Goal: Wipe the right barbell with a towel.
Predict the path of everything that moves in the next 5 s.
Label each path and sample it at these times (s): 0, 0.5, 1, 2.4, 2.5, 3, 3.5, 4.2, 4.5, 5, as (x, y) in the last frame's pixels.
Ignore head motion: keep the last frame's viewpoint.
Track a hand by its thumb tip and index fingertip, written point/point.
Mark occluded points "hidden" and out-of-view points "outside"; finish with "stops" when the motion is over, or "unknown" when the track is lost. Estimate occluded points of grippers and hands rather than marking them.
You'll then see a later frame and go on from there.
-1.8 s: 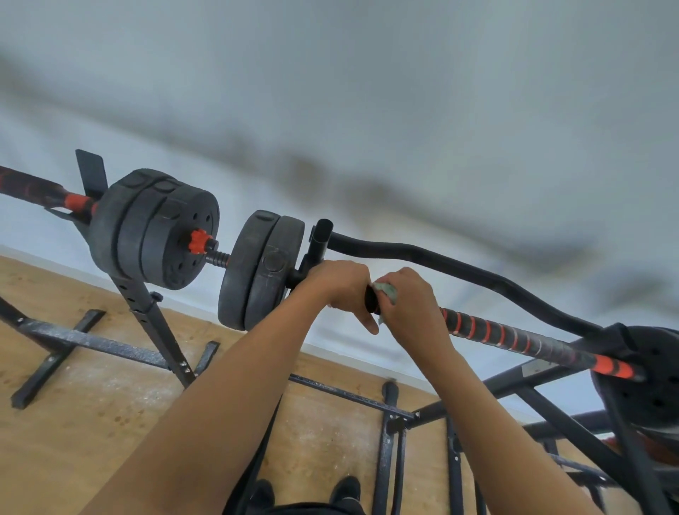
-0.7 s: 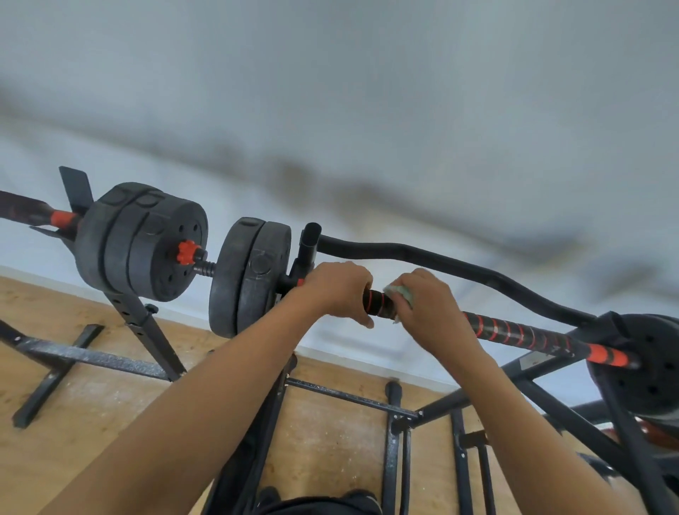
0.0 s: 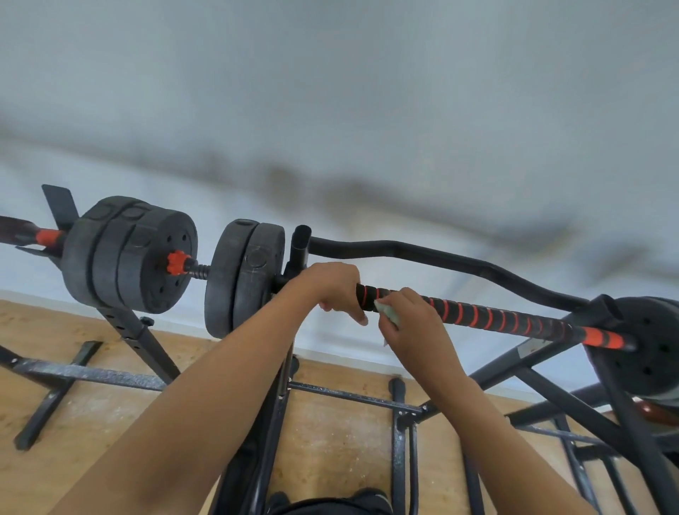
small pale green towel: (387, 312) (376, 299) (375, 273) (398, 269) (387, 276) (400, 301) (392, 303) (391, 288) (400, 264) (391, 304)
left hand: (364, 317)/(349, 301) (350, 299)/(344, 297) (357, 294)/(350, 292) (370, 305)/(361, 286) (371, 303)/(360, 287) (364, 302)/(358, 290) (364, 304)/(358, 298) (358, 305)/(354, 300) (370, 297)/(357, 287) (364, 303)/(354, 297)
right hand: (383, 313)/(381, 305) (380, 313)/(377, 302) (384, 276)/(383, 286) (391, 265)/(392, 268) (382, 272)/(387, 282) (395, 299)/(396, 295) (390, 300)/(386, 301) (390, 287)/(392, 292) (394, 262)/(396, 272) (390, 309)/(387, 299)

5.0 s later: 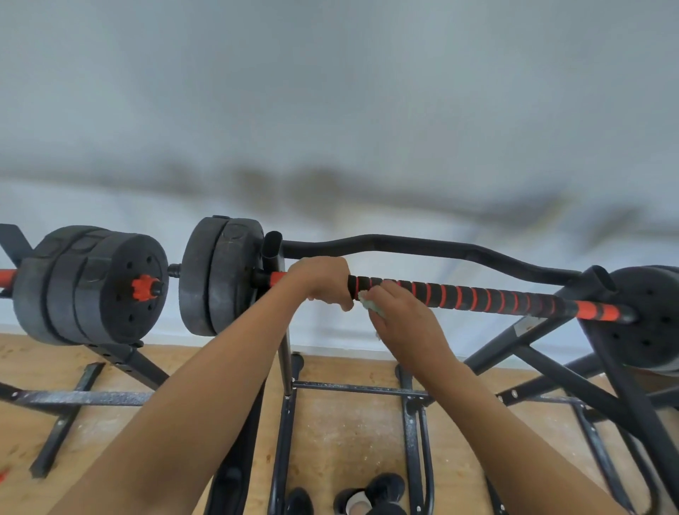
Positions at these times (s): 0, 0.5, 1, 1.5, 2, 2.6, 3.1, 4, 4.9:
barbell with black and orange striped grip: (424, 294) (424, 297) (425, 299) (423, 295) (423, 295) (424, 295) (426, 298) (428, 309) (433, 325)
small pale green towel: (371, 305) (372, 290) (365, 275) (381, 261) (372, 297) (372, 290) (383, 286) (392, 288) (394, 308)
left hand: (346, 305)/(335, 299) (346, 313)/(341, 306) (344, 287)/(337, 293) (357, 297)/(341, 288) (349, 310)/(342, 302) (347, 308)/(339, 303) (345, 295)/(339, 292) (355, 298)/(344, 300) (359, 329)/(352, 300)
right hand: (371, 310)/(366, 300) (371, 289)/(373, 287) (369, 275)/(371, 287) (374, 258)/(382, 267) (374, 300)/(372, 297) (370, 290)/(372, 289) (374, 285)/(382, 284) (383, 287)/(385, 292) (381, 306)/(388, 308)

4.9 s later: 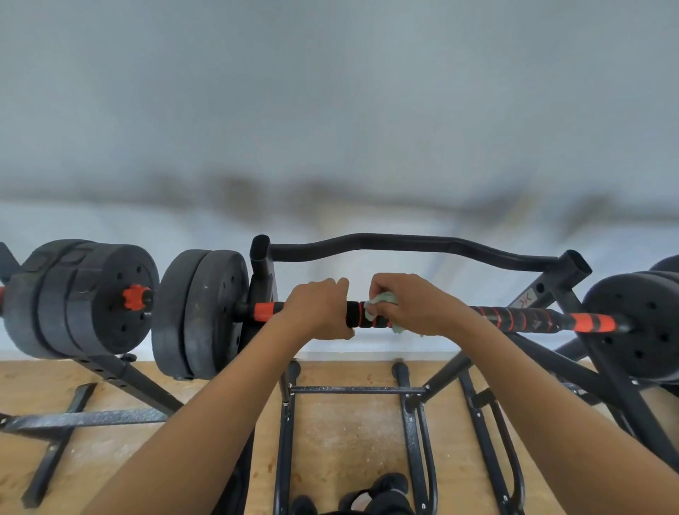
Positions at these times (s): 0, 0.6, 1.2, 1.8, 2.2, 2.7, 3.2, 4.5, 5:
barbell with black and orange striped grip: (421, 316) (423, 327) (421, 337) (425, 332) (421, 328) (426, 321) (426, 314) (419, 299) (419, 298)
small pale green towel: (382, 302) (375, 309) (373, 307) (374, 318) (395, 306) (374, 308) (381, 293) (395, 271) (388, 301)
left hand: (350, 325)/(342, 298) (354, 342)/(344, 313) (345, 329)/(339, 327) (345, 331)/(342, 328) (348, 338)/(346, 321) (351, 316)/(347, 314) (355, 318)/(348, 309) stops
right hand: (369, 301)/(376, 302) (365, 308)/(374, 308) (363, 311)/(369, 312) (380, 327)/(373, 320) (388, 306)/(387, 305) (381, 314)/(374, 311) (375, 286)/(376, 289) (389, 267)/(390, 270) (395, 315)/(387, 300)

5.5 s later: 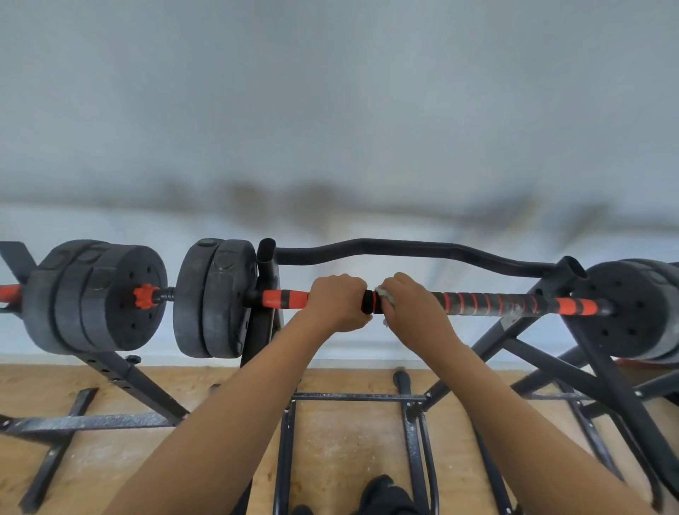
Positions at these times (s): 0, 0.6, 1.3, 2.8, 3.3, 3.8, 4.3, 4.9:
barbell with black and orange striped grip: (420, 303) (422, 306) (419, 302) (429, 312) (429, 318) (434, 332) (433, 334) (428, 318)
small pale green towel: (384, 296) (380, 288) (384, 293) (387, 285) (386, 298) (396, 309) (387, 306) (396, 302)
left hand: (365, 306)/(353, 302) (357, 307)/(350, 309) (367, 315)/(355, 311) (367, 308)/(354, 309) (369, 314)/(356, 315) (370, 326)/(357, 322) (368, 334)/(362, 328) (383, 336)/(367, 317)
right hand: (386, 298)/(382, 294) (384, 286)/(385, 292) (383, 291)/(386, 289) (384, 284)/(389, 287) (377, 294)/(387, 296) (382, 309)/(396, 311) (379, 309)/(385, 314) (388, 302)/(395, 303)

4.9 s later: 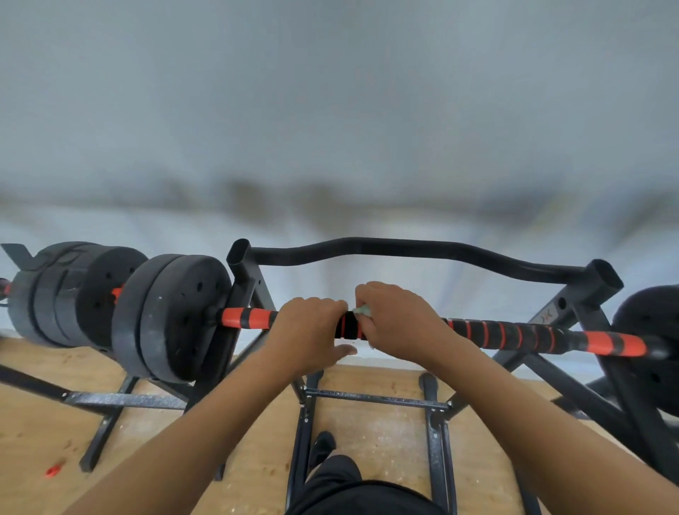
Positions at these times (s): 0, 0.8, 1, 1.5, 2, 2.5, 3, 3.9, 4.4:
barbell with black and orange striped grip: (410, 329) (413, 316) (410, 310) (404, 307) (407, 315) (408, 317) (409, 331) (406, 333) (406, 348)
small pale green towel: (363, 311) (355, 310) (357, 322) (369, 306) (378, 290) (375, 291) (374, 303) (375, 312) (372, 330)
left hand: (357, 346)/(341, 324) (343, 305)/(334, 315) (352, 320)/(339, 316) (352, 318)/(337, 313) (352, 314)/(340, 311) (349, 315)/(339, 312) (351, 326)/(343, 323) (350, 325)/(335, 323) (343, 352)/(339, 347)
right hand: (355, 311)/(361, 313) (361, 311)/(352, 300) (366, 331)/(356, 320) (366, 303)/(372, 302) (371, 288)/(378, 293) (370, 288)/(377, 293) (367, 300)/(375, 306) (366, 307)/(376, 312) (366, 328)/(374, 334)

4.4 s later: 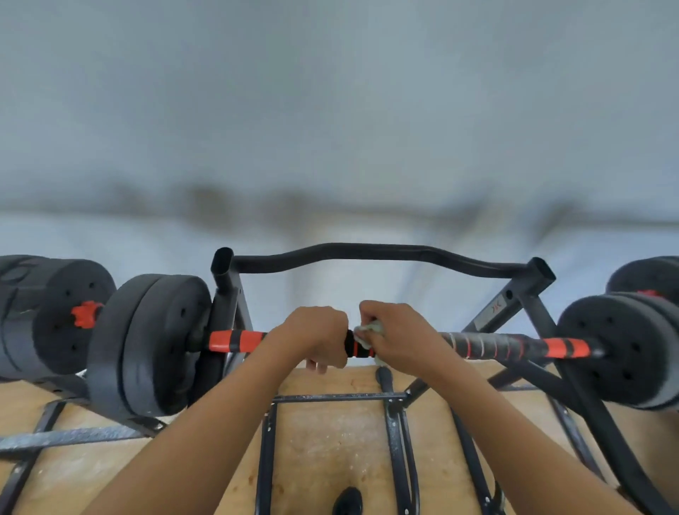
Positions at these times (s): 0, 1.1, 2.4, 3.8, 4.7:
barbell with black and orange striped grip: (395, 345) (392, 347) (394, 332) (396, 369) (400, 393)
small pale green towel: (368, 331) (371, 350) (377, 317) (379, 352) (380, 342)
left hand: (336, 355)/(331, 351) (336, 358)/(334, 349) (350, 330)/(342, 329) (344, 368)/(337, 366) (347, 392)/(340, 389)
right hand: (361, 331)/(371, 335) (378, 357)/(373, 352) (374, 315)/(378, 313) (372, 348)/(379, 352) (370, 336)/(378, 342)

